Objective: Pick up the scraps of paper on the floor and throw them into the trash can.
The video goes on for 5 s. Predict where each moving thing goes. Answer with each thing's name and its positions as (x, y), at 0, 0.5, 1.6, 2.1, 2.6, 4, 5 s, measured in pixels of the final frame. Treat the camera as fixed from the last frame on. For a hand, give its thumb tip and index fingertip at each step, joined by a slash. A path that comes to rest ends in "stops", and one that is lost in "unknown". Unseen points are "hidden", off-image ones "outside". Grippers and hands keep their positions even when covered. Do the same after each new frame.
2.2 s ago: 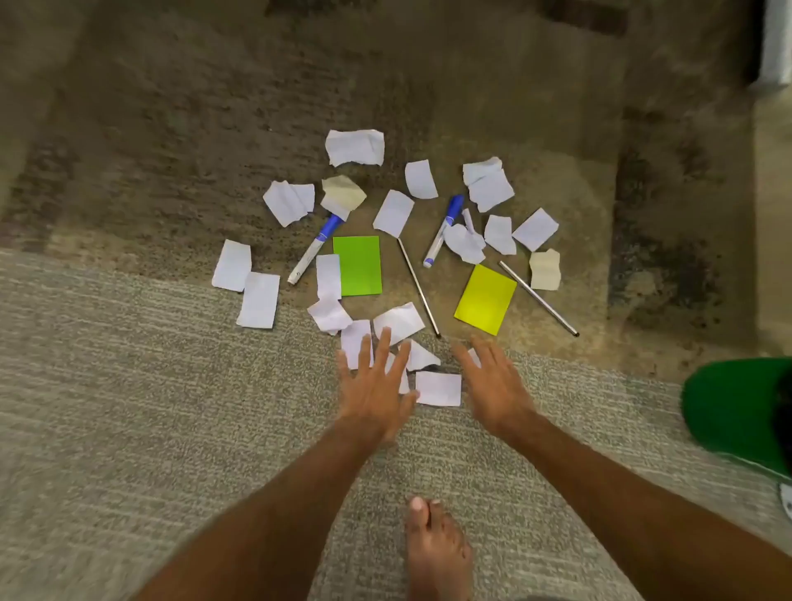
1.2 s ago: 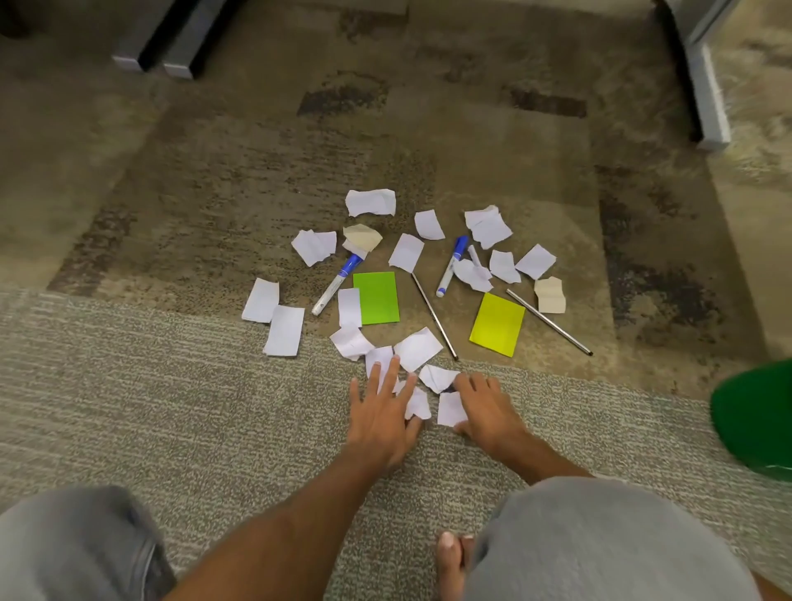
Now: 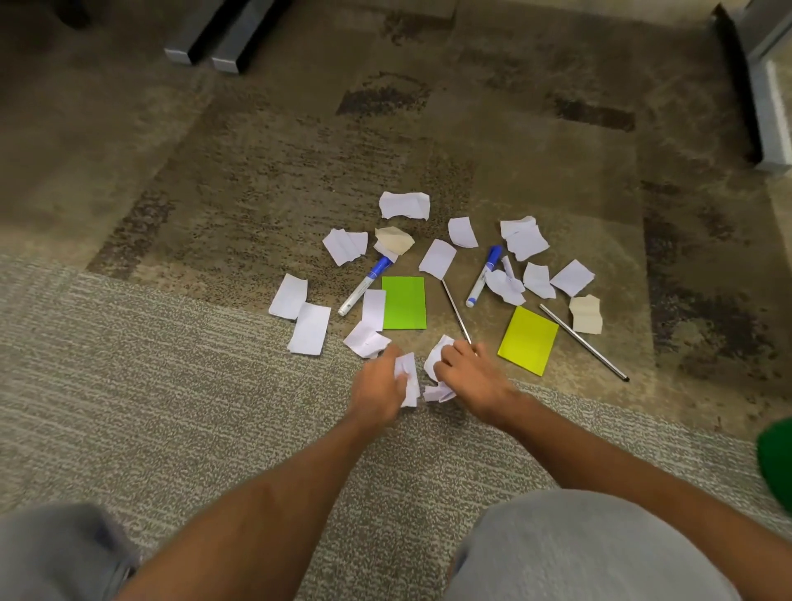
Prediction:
white paper scraps: (405, 378) (380, 360) (341, 338) (417, 314) (756, 382) hidden hidden
white paper scraps: (439, 374) (431, 381) (430, 380) (496, 344) outside hidden hidden
left hand: (404, 371)/(400, 352) (379, 352)/(374, 340) (321, 334)/(316, 319) (413, 314)/(417, 285) (762, 387)/(766, 364) (624, 293)/(601, 263) (498, 298)/(525, 272)
right hand: (472, 404)/(453, 385) (450, 375)/(426, 355) (446, 376)/(425, 361) (513, 359)/(500, 332) outside (746, 292)/outside (578, 304)/(578, 277)

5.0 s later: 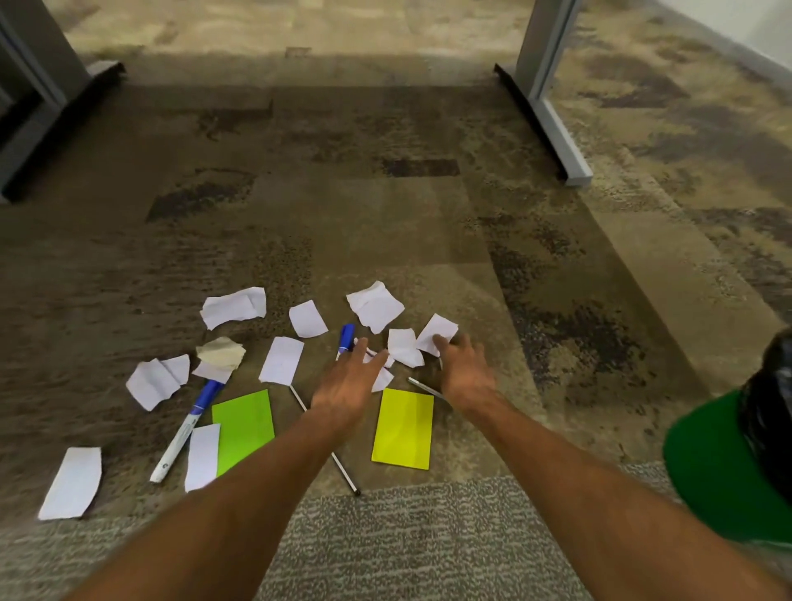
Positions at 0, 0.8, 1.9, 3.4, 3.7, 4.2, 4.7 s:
white paper scraps: (379, 371) (382, 369) (370, 364) (390, 302) (388, 303) (344, 281) (307, 311)
white and cream paper scraps: (437, 333) (424, 349) (399, 352) (408, 346) (408, 347) (378, 311) (366, 321)
left hand: (359, 388)/(382, 347) (385, 376)/(383, 346) (384, 376)/(373, 346) (397, 305)/(381, 296) (377, 306)/(376, 304) (351, 306)/(346, 284) (305, 322)/(299, 295)
right hand: (445, 366)/(439, 335) (428, 372)/(415, 326) (408, 363)/(398, 329) (417, 354)/(420, 325) (419, 354)/(422, 327) (383, 319)/(397, 301) (374, 328)/(368, 302)

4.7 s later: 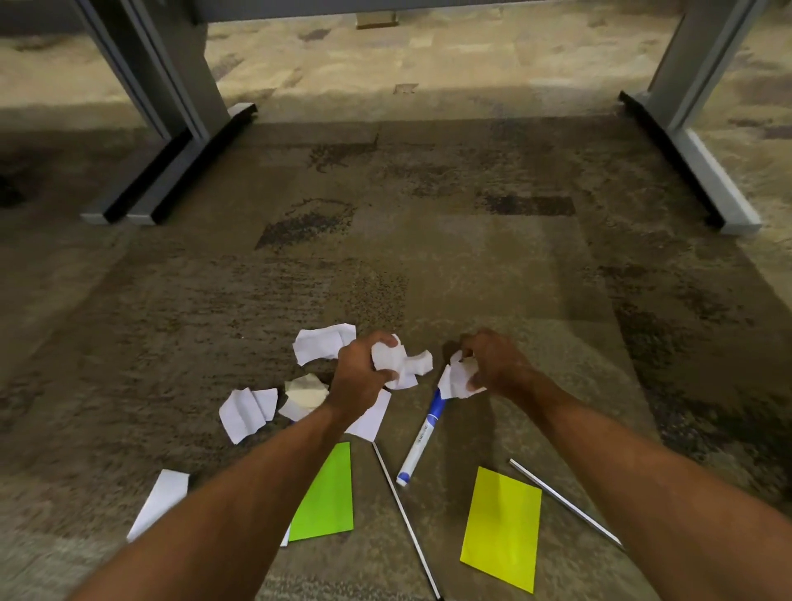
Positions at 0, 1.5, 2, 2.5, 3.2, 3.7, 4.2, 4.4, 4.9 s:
white paper scraps: (400, 362) (648, 394) outside hidden hidden hidden hidden hidden hidden
white and cream paper scraps: (459, 377) (695, 384) outside outside hidden hidden hidden hidden hidden
white paper scraps: (370, 418) (370, 418) (370, 418) (370, 418) (370, 418) (370, 418) (370, 418) (362, 418) (375, 395)
left hand: (396, 373)/(392, 342) (623, 369)/(657, 349) outside outside (646, 428)/(634, 316) (321, 436)/(308, 368) (295, 424)/(319, 371) (286, 418)/(325, 372) (312, 396)/(321, 377)
right hand: (469, 388)/(464, 355) (731, 398)/(728, 358) outside outside (737, 413)/(788, 315) (416, 407)/(429, 357) (354, 407)/(344, 379) (359, 415)/(355, 386) (385, 394)/(382, 386)

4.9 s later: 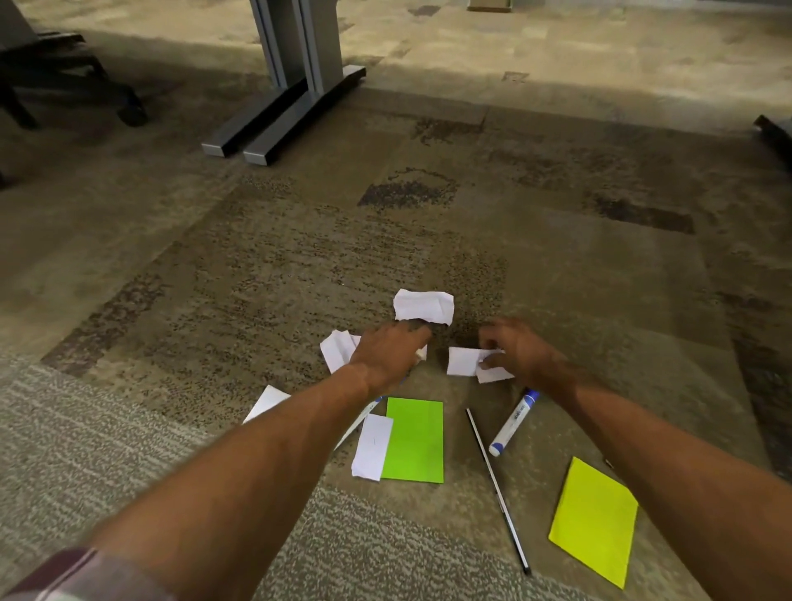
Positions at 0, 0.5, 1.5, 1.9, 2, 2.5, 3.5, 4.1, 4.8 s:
white and cream paper scraps: (420, 352) (357, 336) (322, 338) (278, 392) (286, 409) (279, 414) (467, 326) outside outside
white paper scraps: (476, 364) (429, 317) (402, 307) (360, 395) (358, 430) (361, 446) (583, 355) outside outside
left hand: (414, 351)/(423, 335) (358, 313)/(355, 322) (314, 337)/(318, 327) (265, 405)/(281, 380) (265, 430)/(291, 390) (274, 441)/(283, 399) (454, 322)/(463, 313) outside unknown
right hand: (484, 366)/(489, 356) (425, 318)/(439, 317) (393, 308)/(410, 284) (358, 406)/(356, 390) (355, 436)/(355, 419) (361, 454)/(354, 408) (591, 368)/(606, 338) outside outside

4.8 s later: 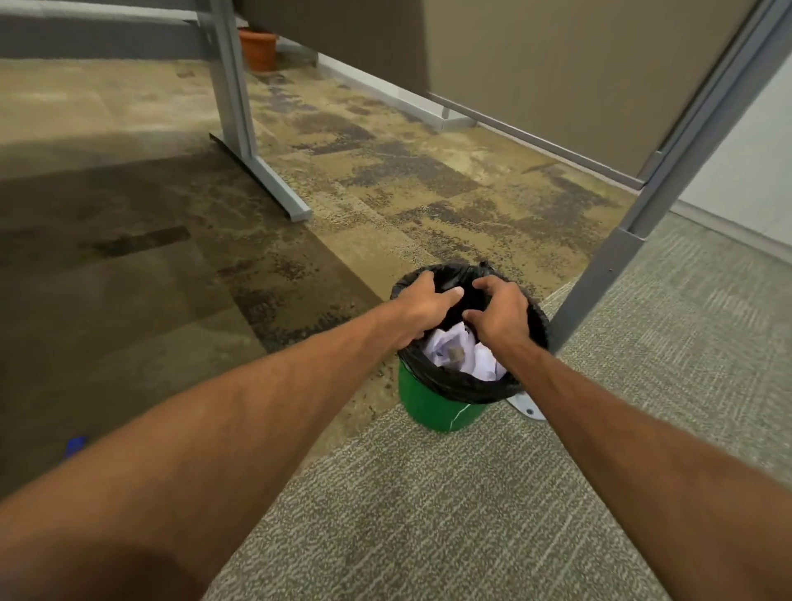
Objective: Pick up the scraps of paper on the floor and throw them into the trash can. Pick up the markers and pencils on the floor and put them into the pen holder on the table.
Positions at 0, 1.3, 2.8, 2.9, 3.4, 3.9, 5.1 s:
white marker with blue cap: outside outside outside outside outside outside (17, 502)
white marker with blue cap: (75, 446) (75, 446) outside outside outside outside (83, 479)
silver and black pencil: outside outside outside outside outside (14, 595) (178, 455)
silver and black pencil: (243, 438) (243, 438) (243, 438) (243, 438) (243, 438) (243, 438) (217, 438)
left hand: (458, 288)/(438, 278) outside outside outside outside outside (76, 481)/(76, 473)
right hand: (462, 314)/(477, 283) (27, 473)/(46, 446) outside outside (13, 581)/(31, 541) (51, 576)/(65, 541) (226, 438)/(230, 422)

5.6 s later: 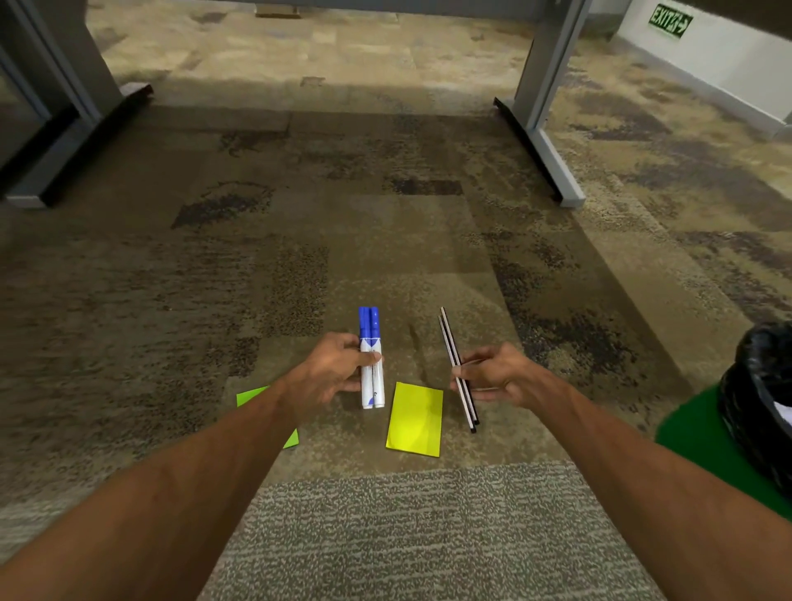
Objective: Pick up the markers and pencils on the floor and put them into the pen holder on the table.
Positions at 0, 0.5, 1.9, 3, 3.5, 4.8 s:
white marker with blue cap: (366, 358) (340, 80) hidden hidden outside outside
white marker with blue cap: (377, 358) (371, 80) hidden hidden outside outside
silver and black pencil: (458, 371) outside hidden hidden hidden hidden
silver and black pencil: (460, 366) (569, 2) hidden hidden hidden hidden
left hand: (379, 356)/(381, 351) (384, 61)/(383, 78) unknown
right hand: (454, 375)/(461, 363) (524, 95)/(555, 60) unknown

